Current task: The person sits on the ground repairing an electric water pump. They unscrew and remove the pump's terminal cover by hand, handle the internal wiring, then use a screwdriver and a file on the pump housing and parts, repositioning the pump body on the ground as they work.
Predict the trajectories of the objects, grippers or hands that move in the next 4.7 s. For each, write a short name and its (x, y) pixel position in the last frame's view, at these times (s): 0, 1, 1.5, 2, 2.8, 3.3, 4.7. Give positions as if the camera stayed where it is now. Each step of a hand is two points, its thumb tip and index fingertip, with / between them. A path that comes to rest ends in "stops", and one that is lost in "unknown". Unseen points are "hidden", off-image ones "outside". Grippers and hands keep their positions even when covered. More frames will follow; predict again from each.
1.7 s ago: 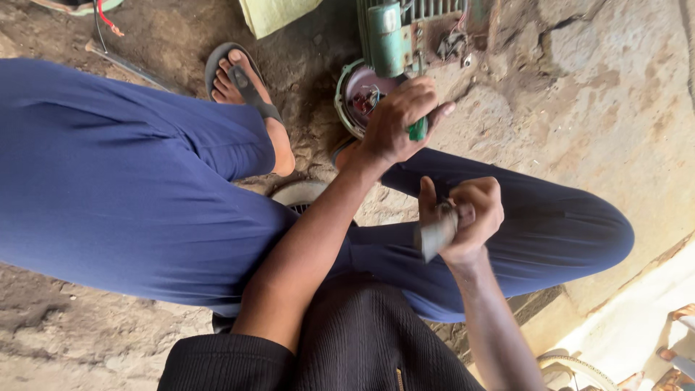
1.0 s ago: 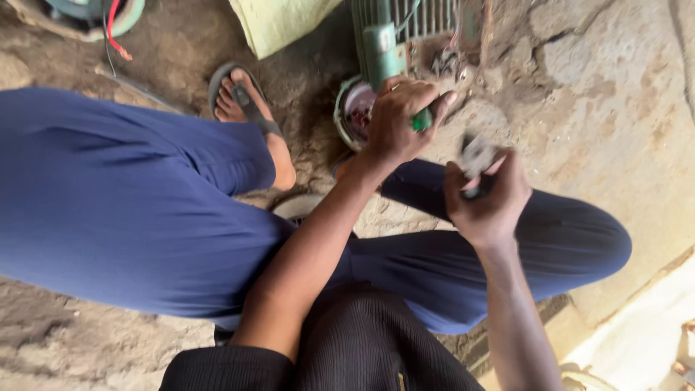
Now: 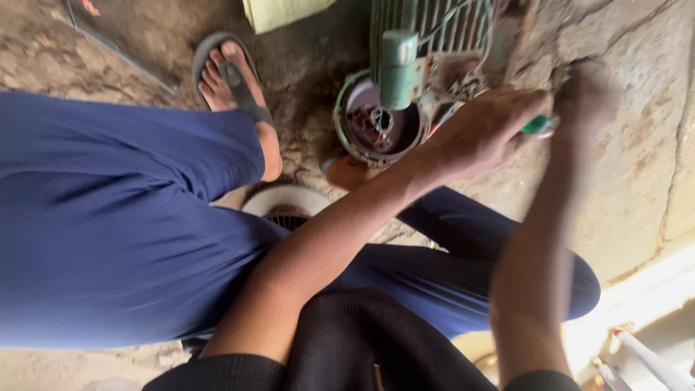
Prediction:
green-handled screwdriver: (521, 123) (489, 116) (470, 117) (486, 114) (474, 110) (450, 107) (465, 96)
left hand: (538, 126)/(539, 112) (481, 110)/(490, 96) (457, 109)/(460, 107) (423, 61)/(422, 51) (416, 79)/(425, 56) (416, 92)/(419, 84) (415, 95)/(422, 88)
right hand: (594, 36)/(557, 63) (486, 127)/(498, 112) (503, 127)/(487, 110) (489, 120)/(494, 120) (459, 112)/(462, 89) (460, 108)/(451, 93) (463, 100)/(477, 88)

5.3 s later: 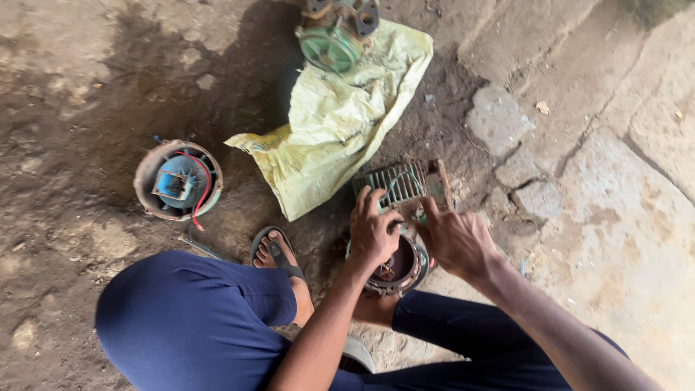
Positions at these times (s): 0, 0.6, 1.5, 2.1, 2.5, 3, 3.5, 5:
green-handled screwdriver: (418, 218) (421, 221) (418, 219) (411, 221) (417, 224) (416, 227) (422, 234) (431, 223)
right hand: (417, 225)/(428, 212) (416, 228)/(423, 219) (426, 219)/(416, 203) (418, 217)/(409, 209) (421, 228)/(418, 221) (432, 224)/(422, 224) (421, 230)/(427, 231) (431, 226)/(431, 232)

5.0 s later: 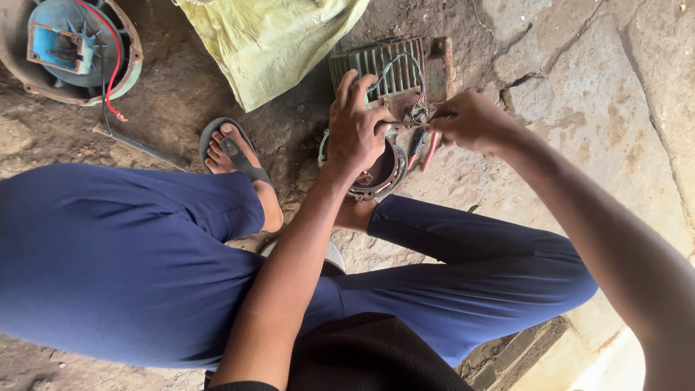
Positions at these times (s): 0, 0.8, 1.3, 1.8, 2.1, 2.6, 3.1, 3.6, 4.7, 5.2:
green-handled screwdriver: (432, 122) (458, 132) (456, 154) (451, 151) (458, 146) (500, 132) (437, 145) (428, 135) (435, 132) (427, 129)
green ribbed pump motor: (380, 78) (380, 78) (381, 83) (384, 76) (380, 78) (386, 79) (393, 86) (376, 89) stops
left hand: (385, 130)/(386, 123) (381, 121)/(380, 129) (389, 131)/(380, 128) (392, 113)/(383, 112) (386, 130)/(381, 121) (387, 120)/(383, 117) (392, 140)/(404, 122) (385, 119)/(386, 122) (389, 113)/(399, 115) (410, 131)/(416, 122)
right hand: (432, 125)/(430, 133) (466, 133)/(462, 141) (462, 157)/(456, 159) (459, 154)/(451, 163) (466, 149)/(457, 156) (510, 135)/(493, 137) (435, 153)/(440, 154) (443, 121)/(440, 143) (448, 120)/(446, 132) (444, 117)/(440, 120)

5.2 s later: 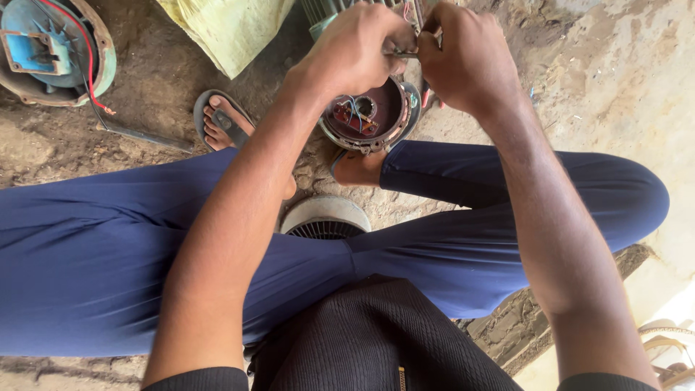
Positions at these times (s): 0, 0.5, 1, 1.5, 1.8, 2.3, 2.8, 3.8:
green-handled screwdriver: (418, 53) (436, 67) (434, 62) (406, 54) (400, 49) (404, 40) (398, 52) (406, 52)
left hand: (400, 60)/(406, 47) (414, 66)/(423, 58) (415, 63)/(424, 57) (401, 66)/(408, 34) (407, 65)/(407, 43) (412, 43)/(412, 40) (411, 56)/(405, 51) (414, 58)/(408, 53)
right hand: (433, 32)/(431, 37) (438, 55)/(444, 59) (436, 50)/(444, 54) (391, 58)/(389, 38) (405, 34)/(433, 37) (407, 31)/(412, 23) (418, 30)/(416, 17) (407, 61)/(407, 38)

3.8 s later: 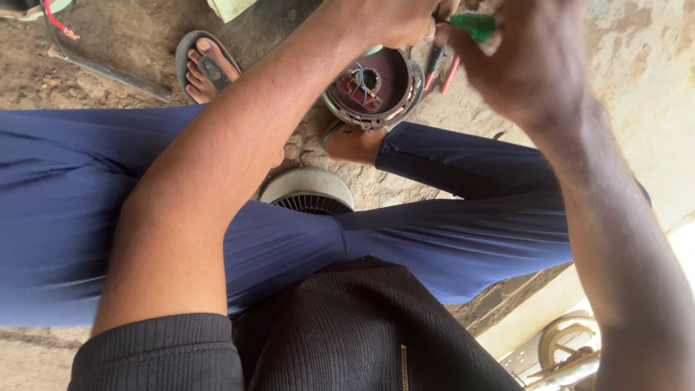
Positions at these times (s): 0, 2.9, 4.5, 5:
green-handled screwdriver: (452, 23) outside outside hidden
left hand: (439, 33)/(432, 26) outside (249, 25)/(240, 17) unknown
right hand: (451, 33)/(457, 7) (486, 1)/outside outside unknown

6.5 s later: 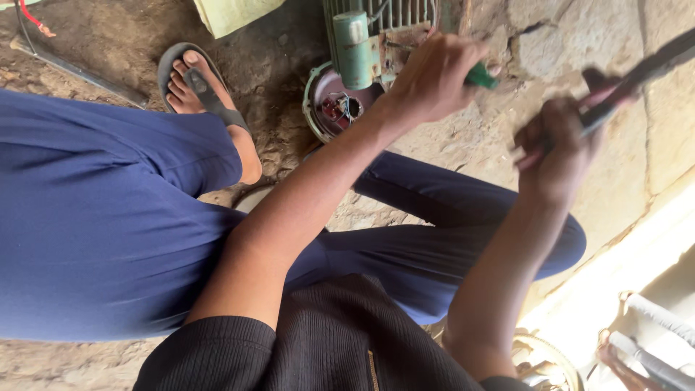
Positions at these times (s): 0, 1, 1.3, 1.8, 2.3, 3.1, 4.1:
green-handled screwdriver: (467, 73) (457, 40) (457, 52) (469, 68) (472, 68) (470, 68) (475, 72)
pliers with red and black handles: (614, 98) (679, 150) (546, 118) (537, 146) (537, 134) (498, 108) (546, 118)
left hand: (486, 73)/(473, 77) (467, 42)/(468, 41) (475, 59)/(475, 57) (465, 54)/(472, 68) (470, 57)/(475, 65) (475, 56)/(474, 68) (466, 60)/(472, 72)
right hand: (559, 106)/(593, 79) (594, 93)/(657, 70) (504, 134)/(526, 107) (491, 159)/(516, 134) (491, 149)/(520, 120) (482, 135)/(507, 117) (498, 132)/(530, 102)

